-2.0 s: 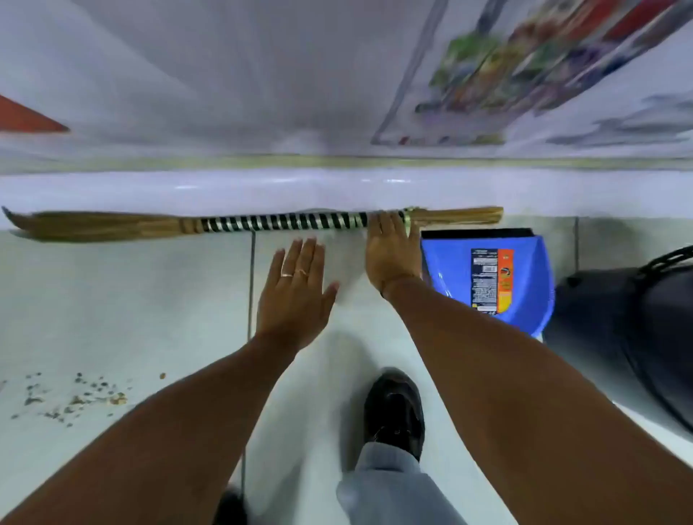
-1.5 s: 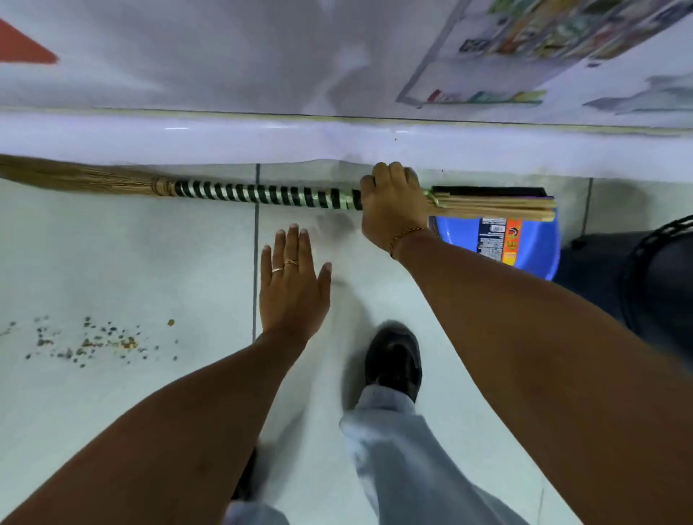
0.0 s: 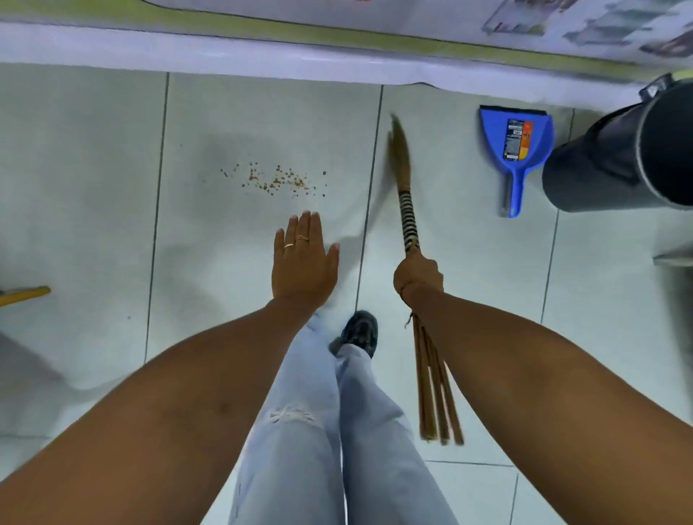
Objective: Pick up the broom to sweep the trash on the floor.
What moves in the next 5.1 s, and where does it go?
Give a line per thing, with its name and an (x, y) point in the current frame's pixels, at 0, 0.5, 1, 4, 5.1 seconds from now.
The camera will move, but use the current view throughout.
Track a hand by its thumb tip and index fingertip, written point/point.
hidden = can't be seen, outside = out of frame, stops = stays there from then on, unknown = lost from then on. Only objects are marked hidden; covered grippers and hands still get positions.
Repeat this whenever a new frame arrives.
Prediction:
straw broom with striped handle: (410, 233) (299, 275) (214, 266) (185, 63) (256, 241)
pile of small brown crumbs: (279, 180) (279, 180) (233, 177) (216, 175) (216, 175)
left hand: (333, 246)/(310, 215) (236, 281)/(223, 251) (158, 281)/(146, 250) (169, 142)/(145, 126) (110, 265)/(97, 237)
right hand: (409, 264)/(416, 254) (295, 305)/(301, 302) (215, 298)/(226, 292) (215, 62)/(220, 61) (255, 280)/(267, 278)

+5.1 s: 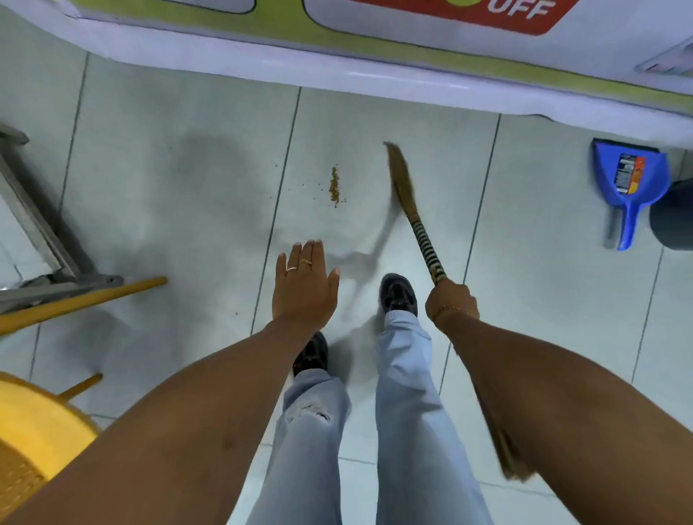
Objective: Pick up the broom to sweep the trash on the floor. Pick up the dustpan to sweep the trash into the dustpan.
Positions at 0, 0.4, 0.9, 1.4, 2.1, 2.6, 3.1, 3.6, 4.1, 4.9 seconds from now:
straw broom with striped handle: (431, 258) (343, 294) (304, 282) (328, 279) (561, 191) outside (664, 236) (683, 236) (639, 232) (364, 206)
blue plastic dustpan: (629, 181) (629, 181) (629, 181) (629, 181) (629, 181) (629, 181) (628, 177) (641, 190) (589, 186) (282, 230)
pile of small brown crumbs: (335, 186) (335, 186) (290, 184) (272, 188) stops
left hand: (330, 271)/(311, 243) (290, 300)/(274, 274) (263, 299)/(248, 276) (273, 307)/(257, 282) (535, 231)/(515, 200) outside/(692, 203) (638, 231)/(605, 226) (650, 228)/(628, 222) (598, 227)/(566, 238) (283, 285)/(266, 270)
right hand: (434, 296)/(435, 295) (343, 330)/(348, 325) (310, 320)/(315, 310) (347, 347)/(348, 316) (575, 235)/(569, 249) outside (660, 264)/(642, 280) (676, 269)/(667, 278) (655, 258)/(645, 269) (377, 227)/(387, 214)

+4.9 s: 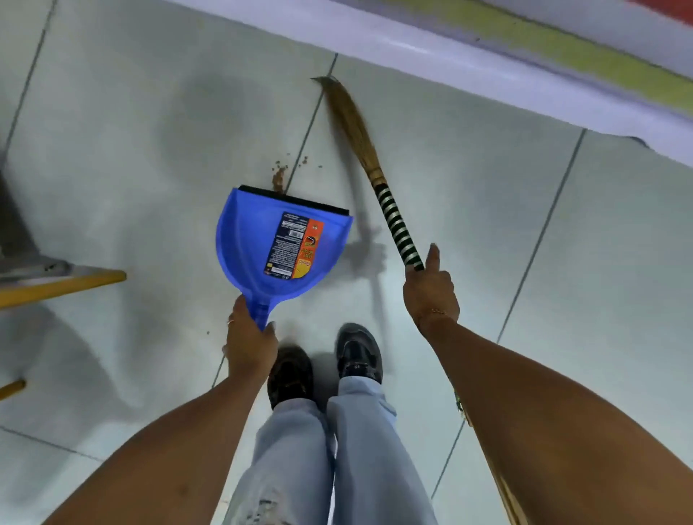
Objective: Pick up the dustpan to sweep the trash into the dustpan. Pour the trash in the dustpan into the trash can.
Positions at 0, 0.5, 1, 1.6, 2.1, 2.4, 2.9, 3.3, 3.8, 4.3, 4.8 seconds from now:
straw broom with striped handle: (401, 233) (388, 257) (399, 269) (400, 262) (370, 279) (417, 253) outside outside outside outside outside
blue plastic dustpan: (281, 247) (253, 248) (244, 230) (238, 236) (244, 243) (268, 228) (575, 199) outside outside outside outside
pile of small brown crumbs: (279, 178) (279, 178) (256, 211) (256, 224) (257, 226) (275, 197) (537, 144) outside outside hidden hidden
left hand: (270, 325)/(250, 299) (226, 308)/(209, 288) (216, 291)/(200, 265) (197, 299)/(184, 271) (217, 312)/(203, 292) (270, 314)/(245, 301) (574, 361)/(534, 319) outside outside outside outside
right hand: (414, 267)/(431, 248) (395, 292)/(404, 267) (427, 298)/(418, 270) (428, 296)/(419, 267) (396, 322)/(393, 290) (429, 316)/(437, 269) outside outside outside outside outside

